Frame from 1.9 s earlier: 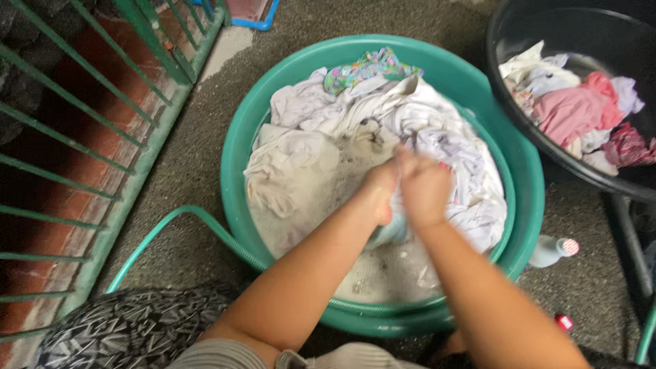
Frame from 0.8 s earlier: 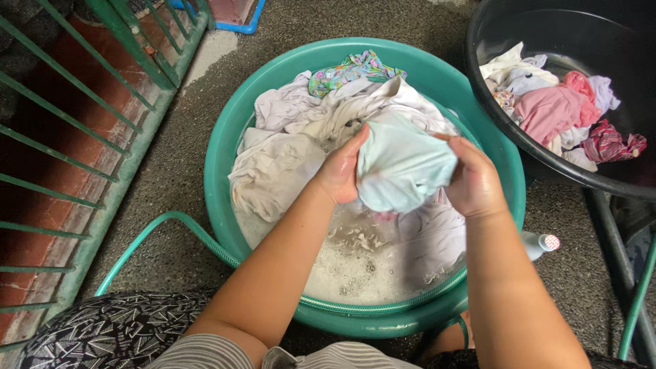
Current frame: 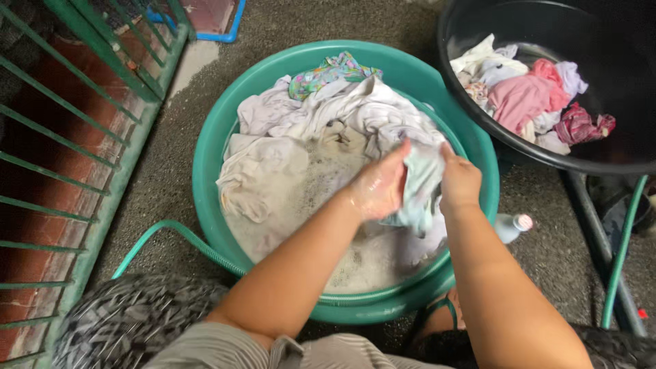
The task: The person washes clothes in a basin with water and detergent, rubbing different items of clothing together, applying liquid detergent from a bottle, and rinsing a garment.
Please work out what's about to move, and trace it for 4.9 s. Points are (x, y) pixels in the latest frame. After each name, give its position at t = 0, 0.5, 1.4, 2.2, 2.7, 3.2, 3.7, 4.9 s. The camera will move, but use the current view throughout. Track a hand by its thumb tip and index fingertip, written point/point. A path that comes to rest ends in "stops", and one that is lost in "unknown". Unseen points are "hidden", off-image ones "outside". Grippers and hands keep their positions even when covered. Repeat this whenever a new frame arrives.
pale mint-green underwear: (420, 190) (428, 168) (400, 187) (400, 192) (405, 193) (381, 188) (381, 188) (392, 185)
white detergent bottle with red label: (505, 229) (505, 229) (505, 229) (505, 229) (507, 239) (496, 196) (463, 210) (496, 218)
left hand: (409, 144)/(436, 161) (374, 130)/(402, 134) (349, 171)/(350, 162) (362, 188)/(328, 161) (383, 181)/(371, 168) (470, 239)/(470, 181) (470, 242)/(462, 197) (400, 222)/(389, 215)
right hand: (435, 148)/(436, 161) (499, 157)/(483, 141) (455, 200)/(457, 172) (499, 200)/(506, 183) (524, 220)/(542, 227) (530, 172)/(545, 156) (455, 235)/(462, 179) (476, 240)/(473, 202)

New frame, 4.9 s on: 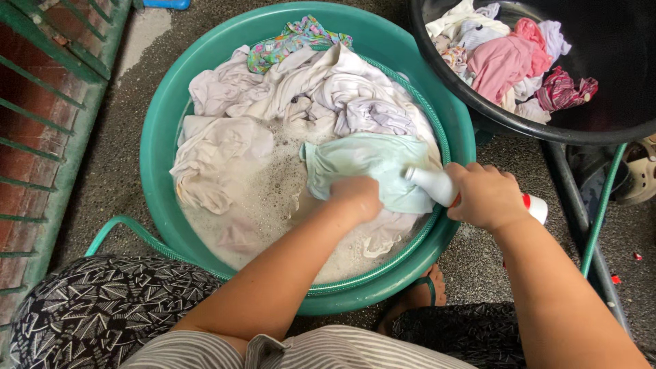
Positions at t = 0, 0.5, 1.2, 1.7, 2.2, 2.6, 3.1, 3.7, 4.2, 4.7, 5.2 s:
pale mint-green underwear: (371, 166) (376, 172) (378, 176) (385, 179) (379, 168) (383, 178) (382, 174) (388, 175) (381, 171) (358, 170) (342, 209)
white detergent bottle with red label: (474, 195) (468, 191) (466, 183) (459, 166) (456, 190) (466, 188) (498, 201) (488, 210) (477, 220) stops
left hand: (380, 204)/(369, 198) (366, 179)/(362, 173) (360, 188)/(363, 186) (363, 195)/(367, 194) (365, 183)/(361, 181) (365, 182)/(360, 181) (356, 168)/(352, 168) (358, 165)/(354, 165) (349, 153)/(346, 153) (367, 133)/(361, 133) (347, 146)/(363, 157)
right hand: (455, 218)/(451, 180) (448, 209)/(442, 168) (444, 204)/(438, 168) (436, 182)/(431, 147) (439, 196)/(424, 167) (460, 206)/(451, 167) (494, 192)/(529, 195) (499, 198)/(511, 197) (421, 152)/(424, 152) (388, 128)/(382, 126) (326, 148)/(338, 158)

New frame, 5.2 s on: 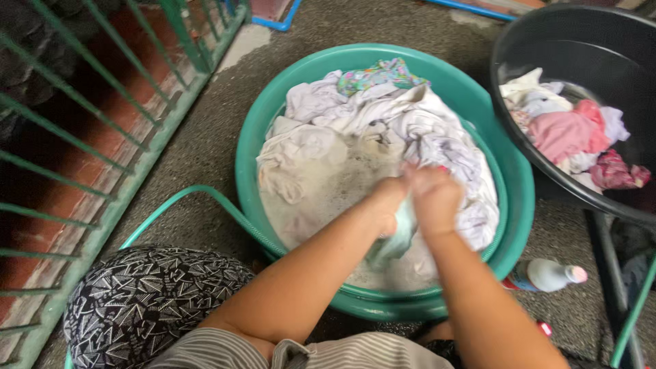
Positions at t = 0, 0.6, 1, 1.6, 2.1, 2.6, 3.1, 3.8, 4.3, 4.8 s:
pale mint-green underwear: (400, 228) (390, 212) (375, 215) (366, 239) (371, 231) (387, 182) (376, 183) (403, 179) (402, 183) (400, 158)
left hand: (413, 171)/(426, 184) (388, 170)/(403, 183) (367, 173)/(367, 178) (371, 168)/(381, 174) (393, 164)/(404, 177) (373, 135)/(391, 146) (379, 161)/(393, 174) (367, 148)/(388, 150) (400, 155)/(416, 170) (382, 130)/(404, 130)
right hand: (404, 168)/(411, 179) (397, 149)/(397, 175) (394, 169)/(394, 175) (347, 181)/(355, 184) (375, 153)/(384, 169) (411, 158)/(396, 166) (366, 168)/(375, 181) (448, 141)/(418, 148) (414, 136)/(426, 154) (424, 159)/(400, 152)

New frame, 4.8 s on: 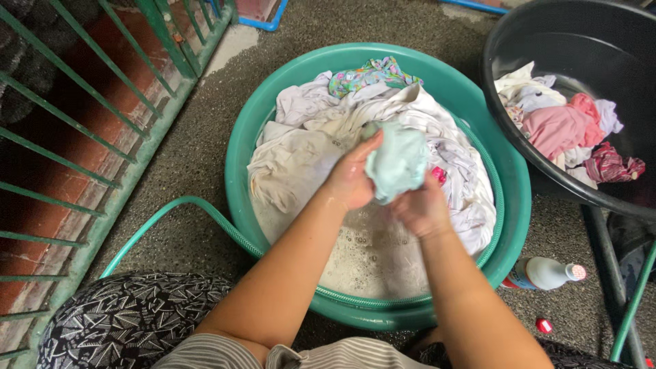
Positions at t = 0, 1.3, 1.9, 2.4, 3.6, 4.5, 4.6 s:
pale mint-green underwear: (396, 162) (373, 215) (397, 186) (391, 201) (410, 181) (410, 171) (408, 170)
left hand: (377, 134)/(400, 133) (359, 228)/(352, 206) (397, 151)/(401, 150) (395, 174)/(404, 185) (370, 149)/(408, 148) (353, 132)/(389, 132) (354, 130)/(390, 130)
right hand: (421, 163)/(396, 154) (386, 209)/(393, 209) (430, 202)/(427, 196) (406, 134)/(413, 157) (468, 157)/(447, 150) (481, 151)/(477, 160) (478, 150)/(473, 158)

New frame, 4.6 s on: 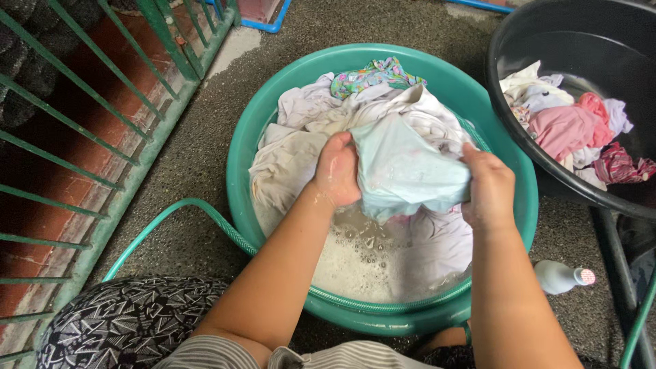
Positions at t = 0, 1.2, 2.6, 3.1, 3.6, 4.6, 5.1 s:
pale mint-green underwear: (407, 170) (422, 187) (403, 189) (406, 170) (407, 177) (377, 178) (376, 181)
left hand: (352, 131)/(389, 130) (382, 137)/(402, 153) (418, 204)/(420, 206) (316, 104)/(382, 125) (372, 128)/(426, 146) (334, 118)/(392, 137) (337, 119)/(392, 137)
right hand: (477, 149)/(472, 157) (440, 183)/(432, 183) (451, 127)/(444, 128) (501, 149)/(466, 153) (421, 179)/(402, 183) (554, 173)/(557, 171) unknown

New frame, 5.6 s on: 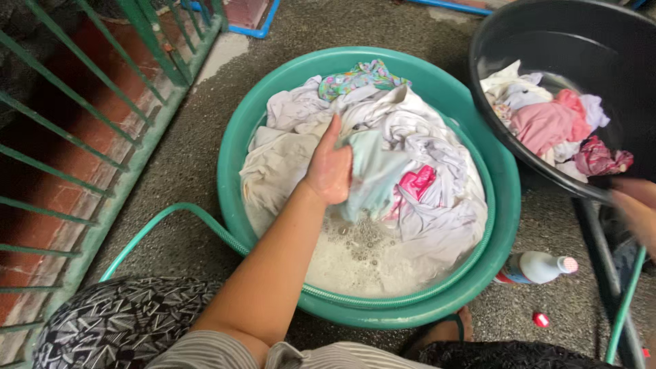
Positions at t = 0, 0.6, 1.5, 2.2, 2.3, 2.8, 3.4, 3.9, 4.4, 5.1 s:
pale mint-green underwear: (373, 174) (388, 167) (381, 186) (388, 163) (392, 173) (376, 194) (377, 209) (421, 187) (411, 229) (416, 225)
left hand: (332, 115)/(388, 137) (295, 105)/(367, 124) (364, 149)/(388, 153) (356, 145)/(380, 142) (358, 152)/(384, 150) (362, 168)/(381, 172) (383, 164)/(394, 179) (380, 156)/(396, 158) (405, 191)/(398, 187) (396, 156)/(393, 154)

